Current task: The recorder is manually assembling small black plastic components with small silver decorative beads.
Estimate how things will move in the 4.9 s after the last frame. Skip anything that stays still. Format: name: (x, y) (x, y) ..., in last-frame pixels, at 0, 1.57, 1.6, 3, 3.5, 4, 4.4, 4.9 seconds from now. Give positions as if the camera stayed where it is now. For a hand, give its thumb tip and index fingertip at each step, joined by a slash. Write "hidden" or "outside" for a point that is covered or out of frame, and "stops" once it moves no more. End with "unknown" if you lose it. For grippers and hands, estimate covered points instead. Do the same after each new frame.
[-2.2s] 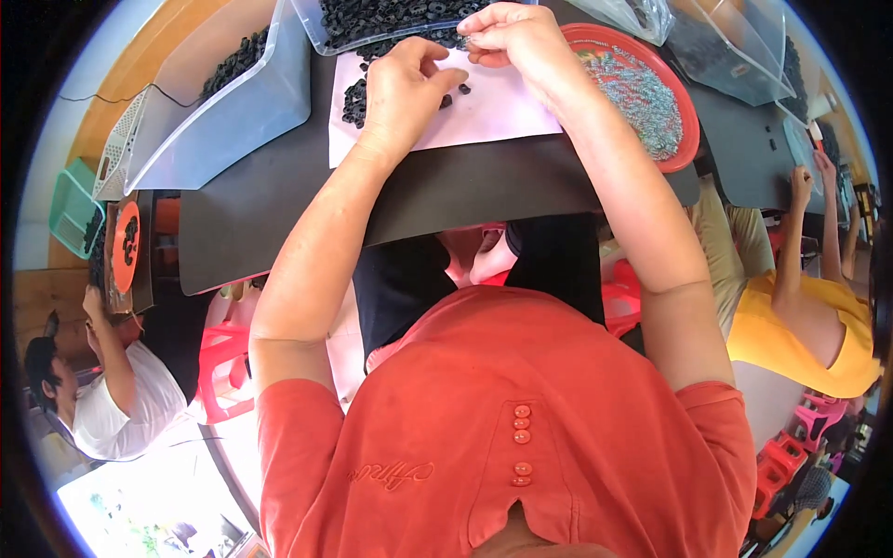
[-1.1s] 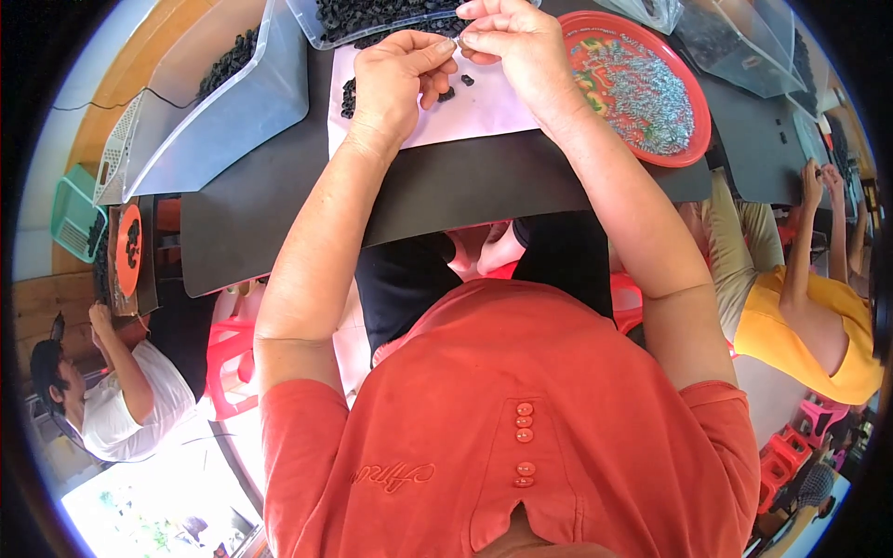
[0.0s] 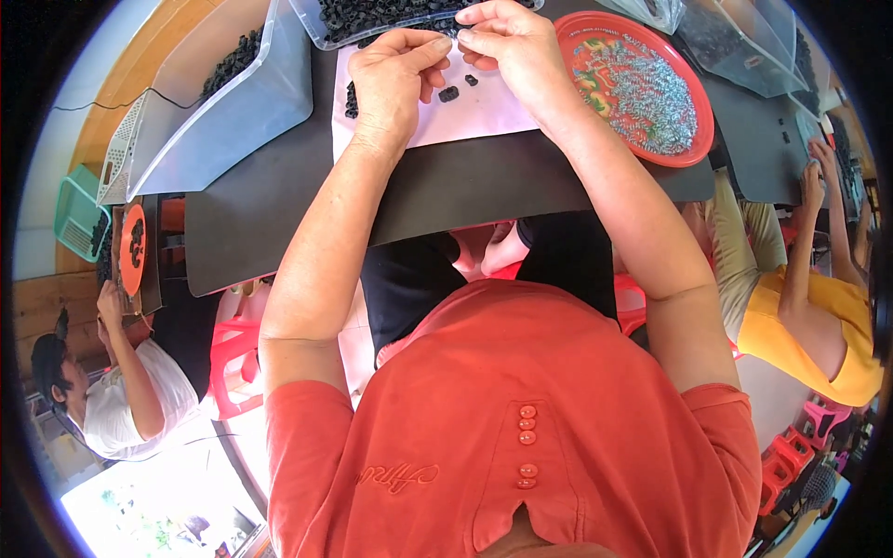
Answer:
oblong black plastic housing: (448, 93) (448, 93) (448, 93) (448, 93) (453, 98) (448, 87) (452, 82) (454, 74)
left hand: (446, 41)/(445, 45) (449, 45)/(449, 52) (448, 44)/(447, 52) (450, 71)/(440, 66) (447, 102)/(440, 91) (455, 99)/(443, 78) (450, 87)/(451, 72) (458, 73)/(460, 68)
right hand: (462, 36)/(461, 23) (471, 44)/(464, 22) (471, 43)/(464, 21) (484, 37)/(478, 19) (482, 56)/(469, 36) (481, 62)/(466, 43) (482, 62)/(466, 42) (481, 52)/(471, 32)

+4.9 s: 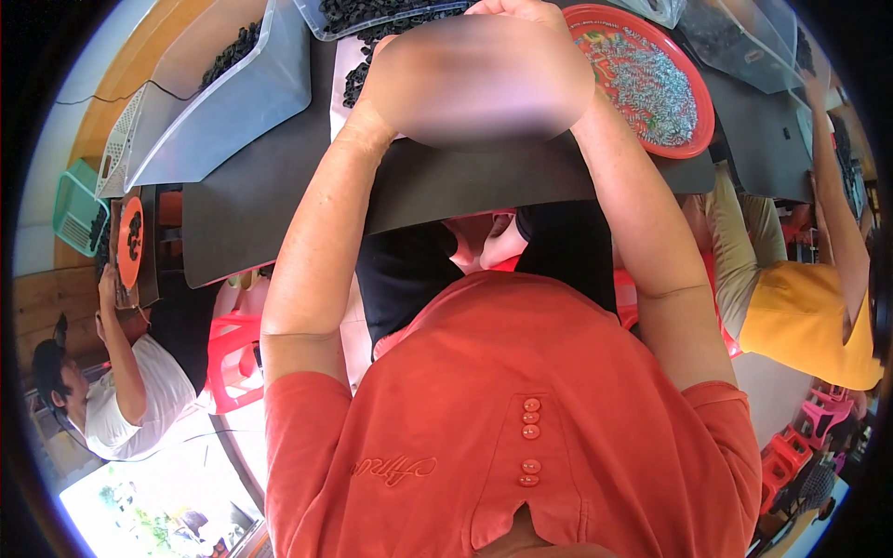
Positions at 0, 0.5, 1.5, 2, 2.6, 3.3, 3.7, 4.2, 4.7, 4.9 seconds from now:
oblong black plastic housing: (453, 61) (455, 51) (422, 38) (450, 43) (453, 42) (447, 37) (452, 41) (450, 46) stops
small black plastic insert: (471, 69) (471, 69) hidden hidden hidden hidden hidden hidden (469, 41) (469, 42)
left hand: (457, 63)/(459, 58) (458, 57)/(459, 57) (434, 36)/(435, 39) (457, 45)/(457, 45) (457, 49)/(456, 46) (455, 42)/(454, 41) (455, 44)/(456, 42) (452, 47)/(453, 48) (459, 53)/(460, 53) (461, 55)/(462, 54)
right hand: (481, 43)/(470, 23) (466, 40)/(460, 24) (469, 53)/(478, 46) (471, 25)/(463, 22) (467, 28)/(457, 23) (466, 26)/(470, 35) (464, 28)/(473, 39) (466, 32)/(466, 41) (476, 38)/(471, 38) (476, 37)/(471, 38)

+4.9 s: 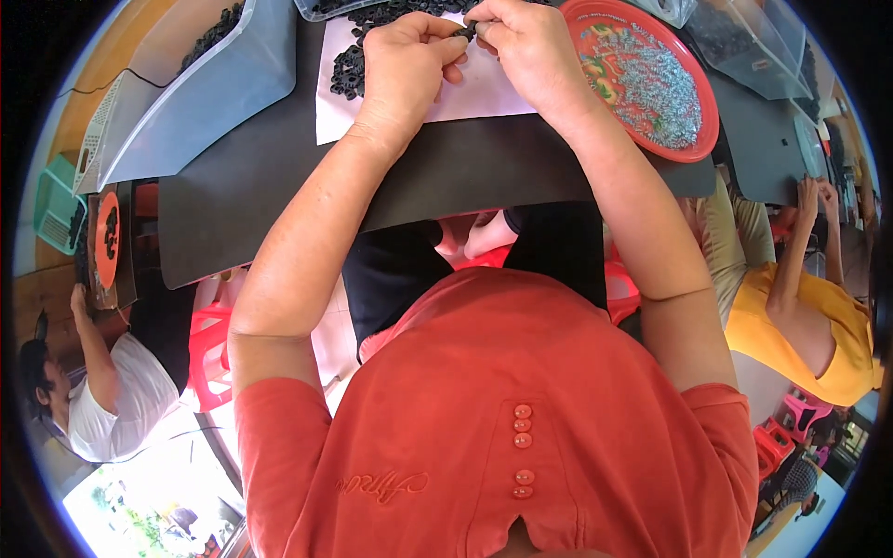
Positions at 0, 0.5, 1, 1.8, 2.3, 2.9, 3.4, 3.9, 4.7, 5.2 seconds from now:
left hand: (462, 40)/(463, 39) (464, 45)/(459, 41) (455, 38)/(453, 33) (457, 36)/(452, 30) (453, 40)/(449, 36) (452, 34)/(449, 30) stops

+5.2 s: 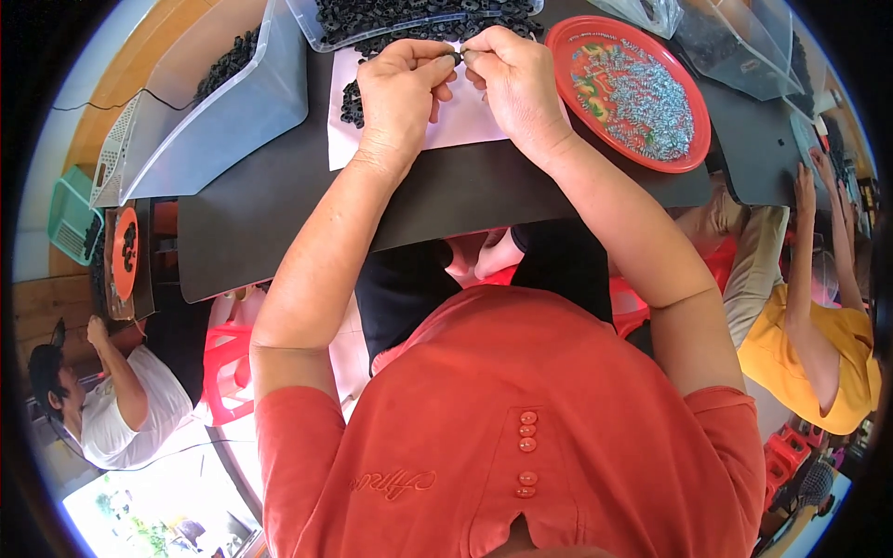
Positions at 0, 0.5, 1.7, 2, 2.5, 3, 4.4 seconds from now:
left hand: (448, 59)/(448, 55) (458, 70)/(453, 66) (443, 52)/(450, 49) (447, 59)/(456, 65) (435, 35)/(441, 43) (225, 84)/(213, 74) (291, 173)/(286, 177)
right hand: (469, 56)/(466, 56) (475, 61)/(467, 59) (459, 63)/(467, 48) (452, 72)/(467, 64) (440, 67)/(454, 39) outside (500, 217)/(502, 224)

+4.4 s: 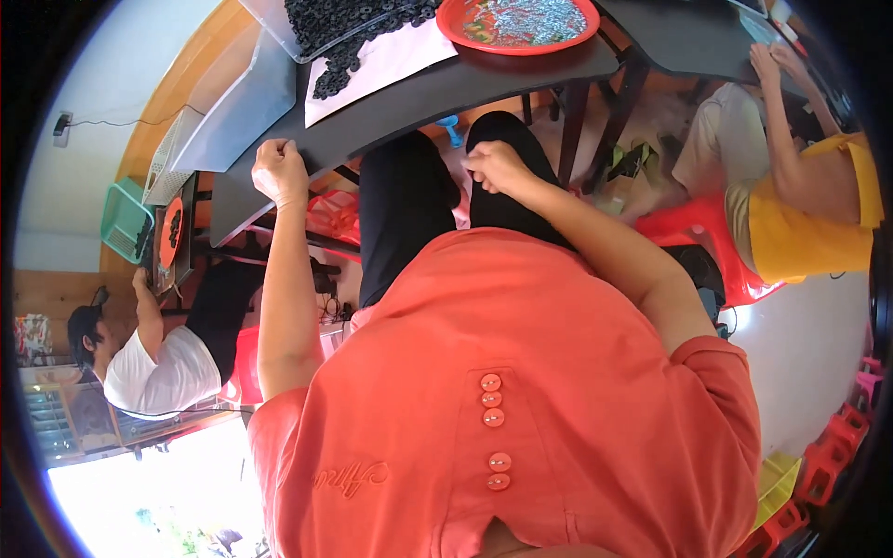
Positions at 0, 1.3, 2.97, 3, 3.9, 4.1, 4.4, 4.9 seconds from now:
right hand: (460, 159)/(468, 168) (504, 104)/(502, 116) (502, 123)/(505, 130) (503, 123)/(507, 130) (517, 152)/(519, 149) (520, 149)/(522, 146) (554, 89)/(551, 94) (538, 39)/(531, 32)

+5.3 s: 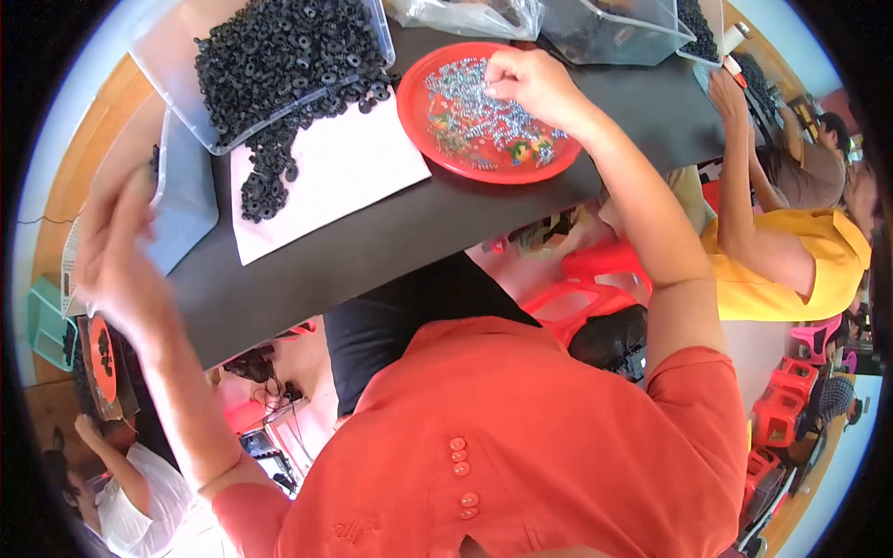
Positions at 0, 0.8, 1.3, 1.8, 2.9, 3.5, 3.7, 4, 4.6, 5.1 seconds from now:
left hand: (149, 188)/(150, 172) (451, 103)/(452, 102) (432, 89)/(434, 88) (420, 90)/(426, 93) (423, 81)/(429, 88) (414, 71)/(420, 84) (414, 73)/(416, 80) (429, 106)/(427, 99) (438, 133)/(439, 119) (437, 129)/(448, 118)
right hand: (488, 90)/(495, 84) (479, 97)/(481, 90) (464, 103)/(462, 94) (440, 94)/(440, 90) (446, 83)/(441, 77) (442, 82)/(440, 76) (450, 100)/(444, 91) (502, 144)/(497, 135) (502, 124)/(496, 114) (511, 120)/(501, 113)

